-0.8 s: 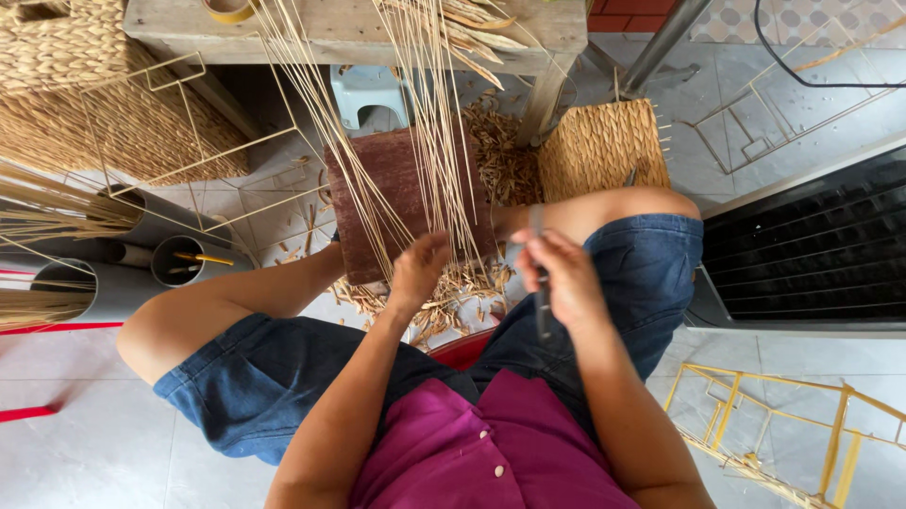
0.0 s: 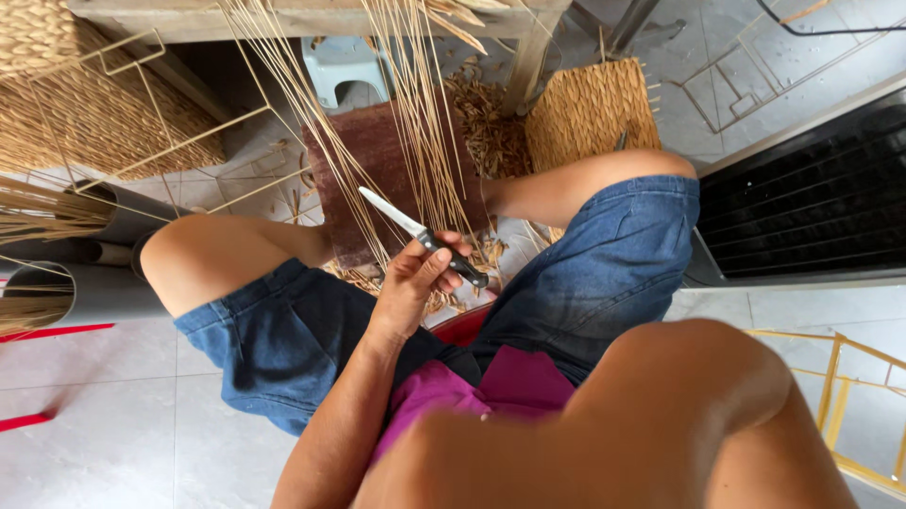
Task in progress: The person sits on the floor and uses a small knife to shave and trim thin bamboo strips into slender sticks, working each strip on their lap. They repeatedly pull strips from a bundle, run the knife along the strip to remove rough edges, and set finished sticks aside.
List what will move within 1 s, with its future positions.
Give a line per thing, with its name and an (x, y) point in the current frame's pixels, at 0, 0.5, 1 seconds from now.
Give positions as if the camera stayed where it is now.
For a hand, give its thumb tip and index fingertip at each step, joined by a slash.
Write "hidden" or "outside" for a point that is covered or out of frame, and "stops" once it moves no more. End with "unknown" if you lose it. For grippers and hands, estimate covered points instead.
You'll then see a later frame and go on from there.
small knife with black handle: (423, 236) (442, 232) (452, 226)
left hand: (445, 252)/(456, 237) (462, 249)/(472, 236) (468, 244)/(478, 230)
right hand: outside outside/(475, 443) (586, 380)/(565, 285)

